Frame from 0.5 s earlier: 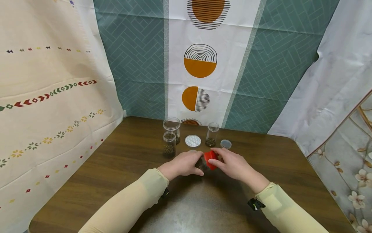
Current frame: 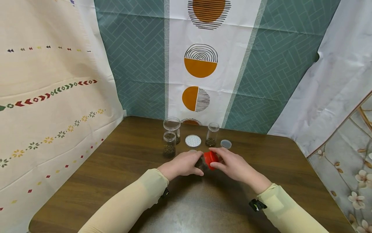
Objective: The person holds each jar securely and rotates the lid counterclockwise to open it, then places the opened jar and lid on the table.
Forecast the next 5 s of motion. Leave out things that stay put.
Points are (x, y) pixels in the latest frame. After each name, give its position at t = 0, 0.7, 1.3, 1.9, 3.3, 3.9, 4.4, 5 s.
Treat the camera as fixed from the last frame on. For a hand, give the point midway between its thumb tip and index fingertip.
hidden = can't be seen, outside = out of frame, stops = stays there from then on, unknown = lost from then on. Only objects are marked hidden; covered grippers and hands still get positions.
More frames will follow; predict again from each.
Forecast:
clear wide jar with dark contents: (201, 162) (201, 162) (201, 162) (201, 162) (207, 159) (211, 156) (213, 154) (213, 154)
red screw lid: (211, 160) (211, 160) (211, 159) (211, 159) (231, 155) (234, 159) (231, 160) (231, 160)
left hand: (201, 166) (201, 166) (201, 166) (201, 166) (203, 164) (207, 159) (209, 156) (211, 155)
right hand: (208, 158) (208, 159) (209, 156) (209, 158) (229, 154) (229, 158) (228, 158) (226, 159)

